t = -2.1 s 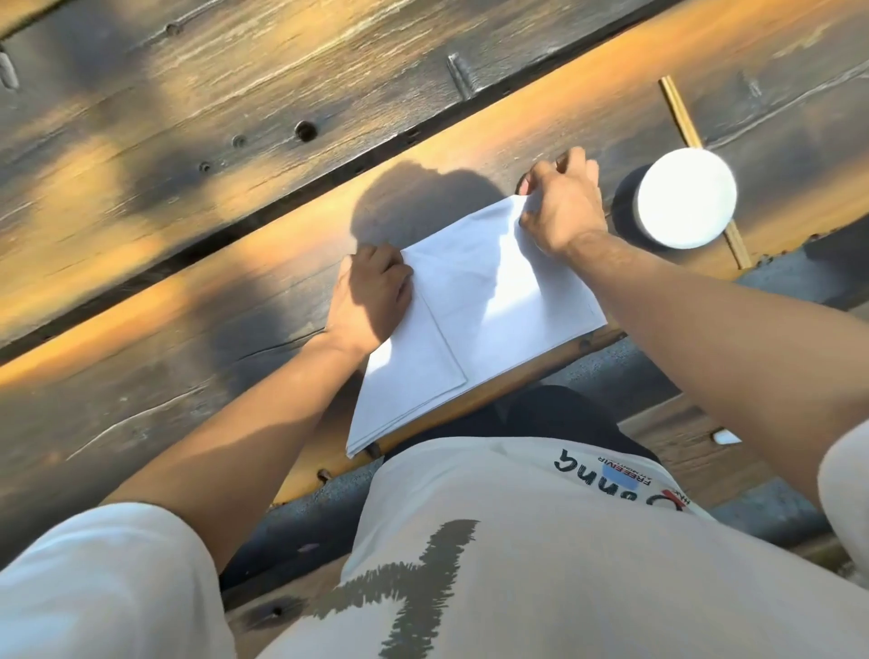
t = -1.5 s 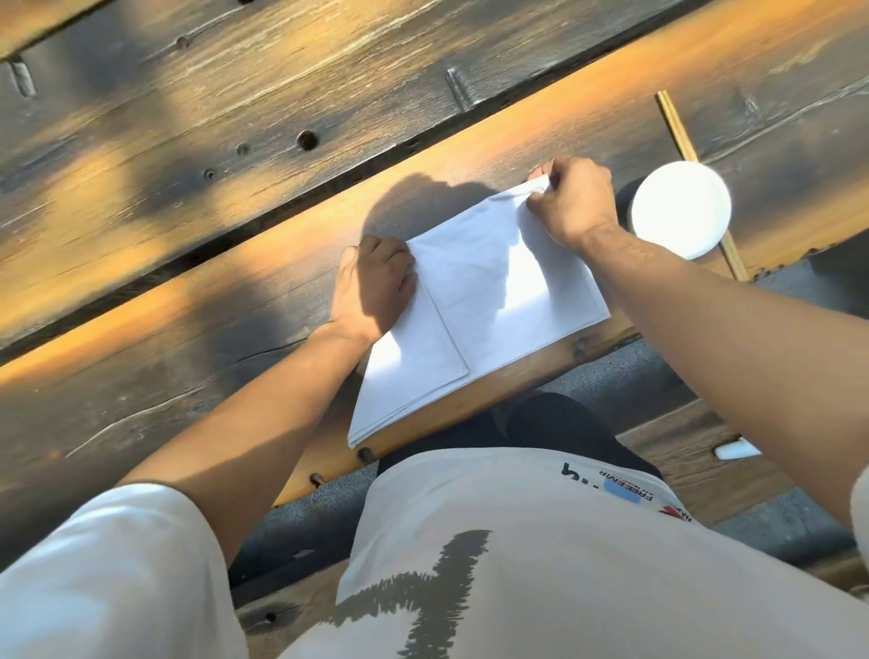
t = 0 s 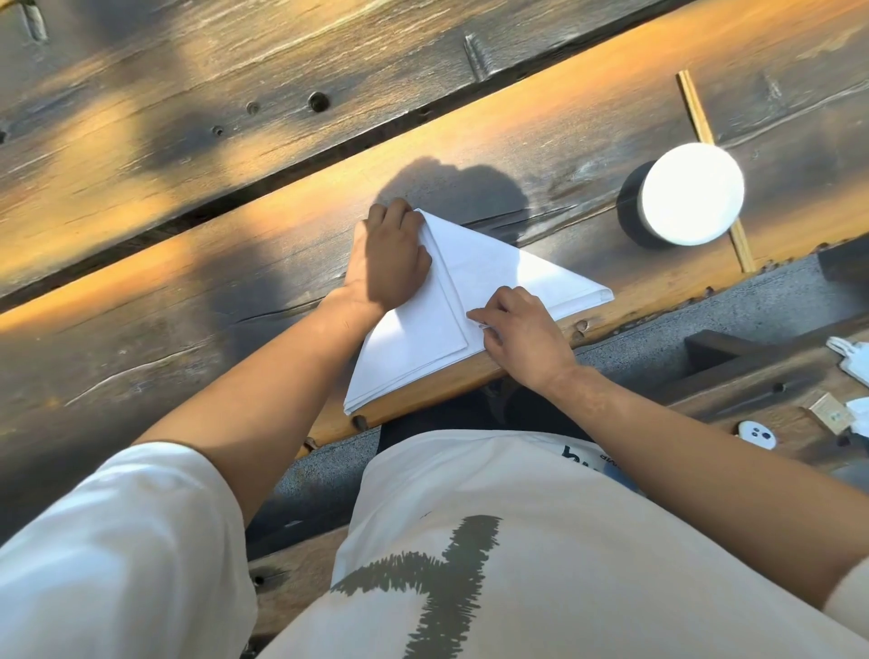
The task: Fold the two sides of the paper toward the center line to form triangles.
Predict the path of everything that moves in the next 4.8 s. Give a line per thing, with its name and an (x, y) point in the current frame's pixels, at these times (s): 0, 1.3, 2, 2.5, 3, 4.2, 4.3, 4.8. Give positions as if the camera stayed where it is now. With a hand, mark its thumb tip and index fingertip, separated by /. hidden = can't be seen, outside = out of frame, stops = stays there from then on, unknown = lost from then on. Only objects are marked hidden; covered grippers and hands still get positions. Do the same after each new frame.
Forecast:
left hand: (412, 249)/(410, 231) (423, 241)/(417, 223) (453, 276)/(442, 227) (456, 280)/(442, 222) (461, 283)/(450, 224) (454, 275)/(442, 216) (457, 274)/(443, 216) (446, 251)/(428, 202)
right hand: (497, 333)/(476, 317) (491, 335)/(480, 324) (450, 292)/(468, 237) (537, 334)/(568, 281) (521, 307)/(556, 250) (470, 283)/(497, 231) (473, 285)/(508, 233) (533, 299)/(567, 253)

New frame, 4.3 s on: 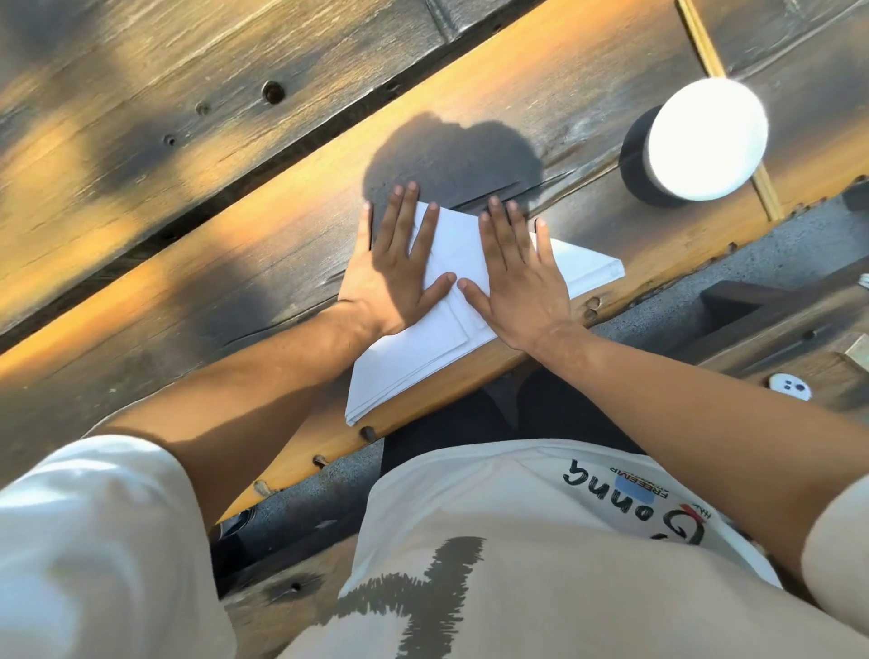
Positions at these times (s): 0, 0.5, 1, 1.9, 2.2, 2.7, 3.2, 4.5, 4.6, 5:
white folded paper: (459, 299) (461, 296) (452, 297) (454, 298) (456, 297) (454, 295) (455, 296) (450, 282) (447, 282) (421, 269)
left hand: (451, 264)/(427, 202) (435, 241)/(409, 189) (388, 201)/(385, 205) (402, 198)/(382, 202) (408, 207)/(386, 205) (409, 210)/(386, 205) (402, 199)/(383, 192) (354, 209)/(367, 198) (348, 210)/(359, 199) (318, 214)/(333, 205)
right hand: (469, 274)/(501, 211) (537, 281)/(569, 225) (420, 253)/(418, 216) (422, 257)/(424, 220) (432, 264)/(431, 217) (466, 331)/(467, 282) (485, 313)/(489, 312) (563, 221)/(569, 188) (541, 209)/(549, 176) (498, 175)/(506, 160)

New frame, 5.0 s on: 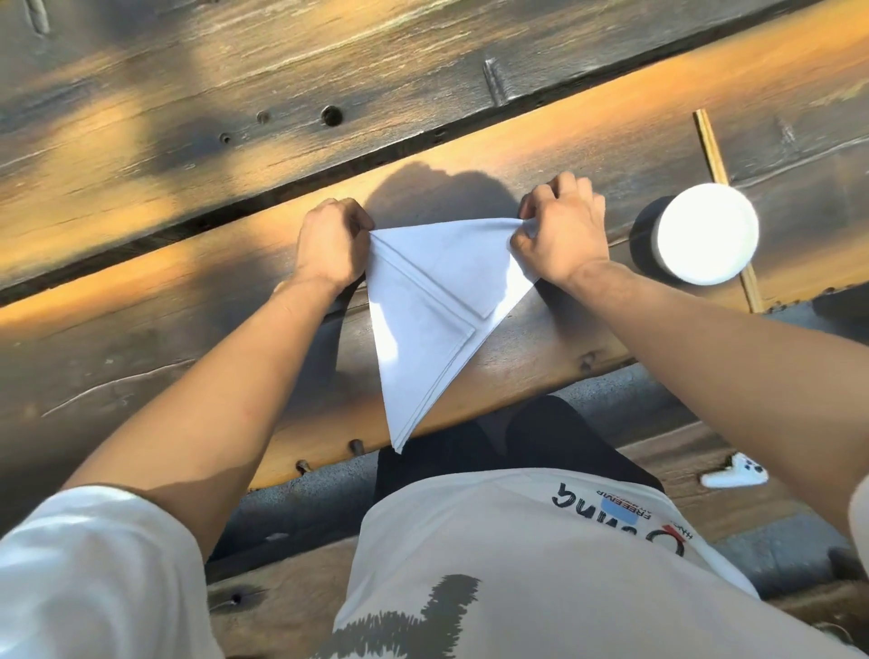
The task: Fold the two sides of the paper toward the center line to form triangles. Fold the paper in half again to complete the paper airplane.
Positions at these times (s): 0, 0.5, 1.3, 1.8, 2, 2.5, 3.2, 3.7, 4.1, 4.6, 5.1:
white folded paper: (437, 299) (449, 266) (456, 243) (460, 260) (467, 270) (471, 272) (468, 281) (463, 282) (460, 294) (466, 300) (451, 278)
left hand: (353, 232)/(367, 226) (445, 356)/(449, 304) (515, 303)/(493, 248) (510, 293)/(487, 244) (457, 318)/(449, 296) (368, 270)/(379, 253) (364, 268)/(371, 264) (360, 253)/(367, 248) (367, 254)/(365, 250) (362, 257)/(362, 253) (332, 294)/(340, 279)
right hand: (523, 229)/(532, 217) (512, 159)/(502, 154) (461, 102)/(456, 103) (485, 201)/(477, 190) (505, 269)/(497, 261) (509, 334)/(498, 323) (516, 371)/(483, 336) (511, 372)/(484, 336) (505, 382)/(481, 355) (491, 391)/(503, 349) (525, 346)/(538, 304)

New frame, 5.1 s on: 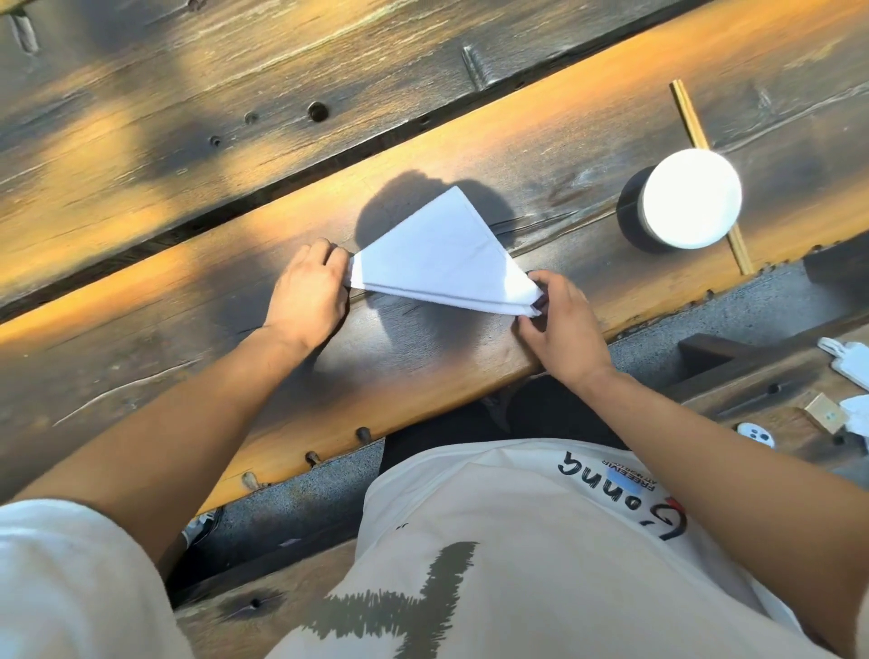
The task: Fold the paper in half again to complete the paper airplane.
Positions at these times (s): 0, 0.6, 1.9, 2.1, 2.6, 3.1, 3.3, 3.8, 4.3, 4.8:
left hand: (329, 285)/(336, 270) (381, 312)/(370, 279) (489, 289)/(499, 247) (491, 287)/(500, 247) (496, 291)/(507, 249) (511, 305)/(510, 251) (506, 305)/(500, 248) (412, 308)/(394, 257) (404, 319)/(369, 269) (424, 334)/(393, 282)
right hand: (522, 322)/(532, 280) (528, 286)/(525, 255) (540, 291)/(538, 287) (541, 294)/(539, 289) (539, 298)/(542, 290) (519, 295)/(520, 284) (513, 299)/(512, 287) (486, 280)/(508, 288) (483, 280)/(499, 280) (418, 280)/(401, 249)

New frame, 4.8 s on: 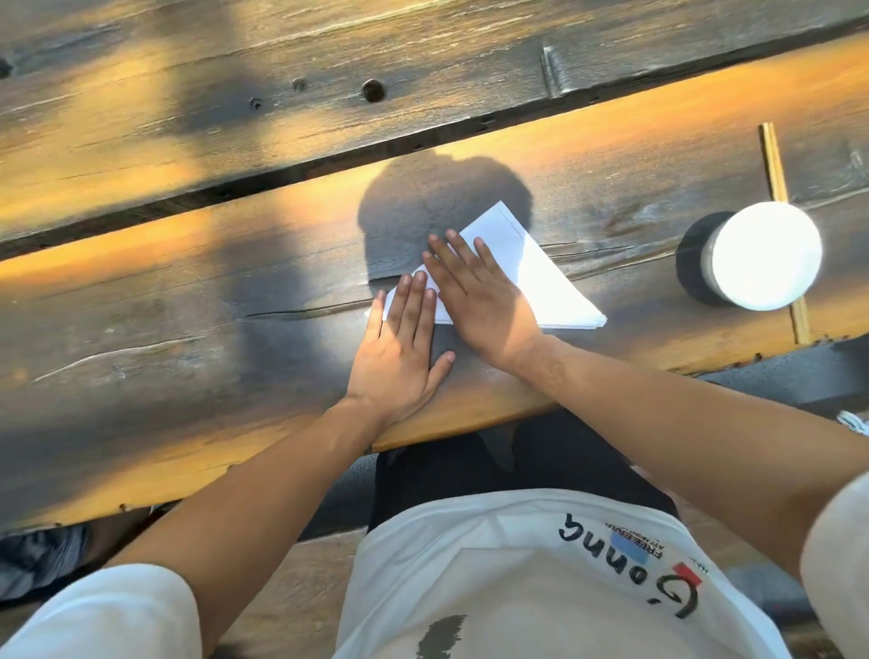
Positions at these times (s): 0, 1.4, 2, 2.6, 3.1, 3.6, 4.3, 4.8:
white folded paper: (494, 283) (489, 282) (493, 282) (492, 286) (497, 283) (511, 283) (538, 292) (539, 281)
left hand: (447, 349)/(422, 288) (451, 352)/(427, 289) (473, 302)/(456, 244) (491, 300)/(479, 246) (489, 330)/(464, 280) (465, 309)/(477, 272) (529, 314)/(520, 262) (563, 312)/(556, 243)
right hand: (450, 290)/(437, 254) (483, 269)/(500, 206) (504, 303)/(516, 242) (506, 291)/(513, 238) (523, 276)/(513, 233) (535, 296)/(552, 261) (577, 301)/(569, 276) (586, 343)/(585, 304)

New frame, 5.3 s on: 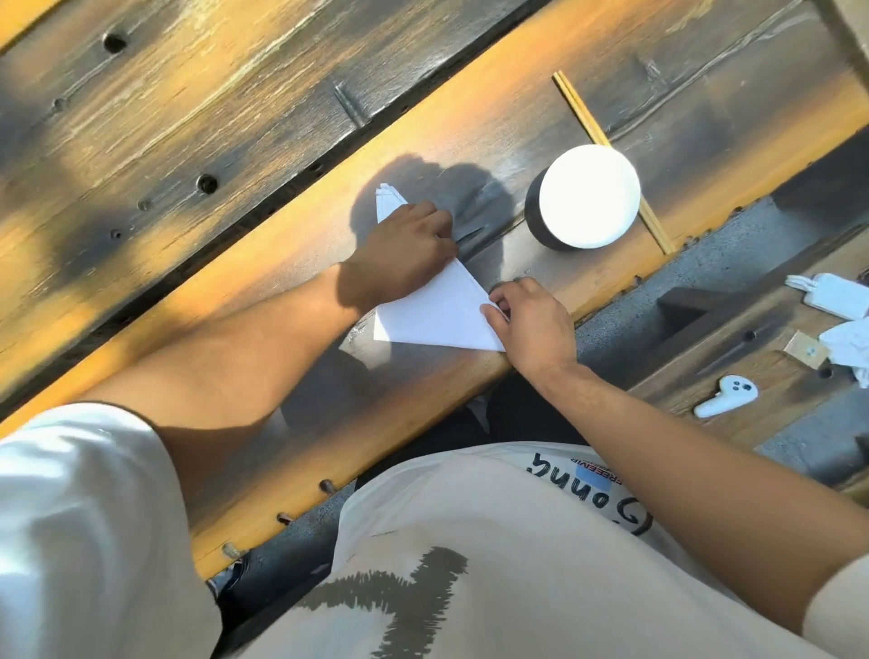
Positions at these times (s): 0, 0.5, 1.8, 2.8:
white folded paper: (426, 294) (429, 285) (449, 257) (449, 256)
left hand: (442, 252)/(439, 250) (452, 238)/(448, 236) (478, 312)/(462, 220) (446, 304)/(391, 259)
right hand: (488, 306)/(494, 301) (501, 296)/(501, 299) (504, 312)/(505, 279) (483, 303)/(483, 264)

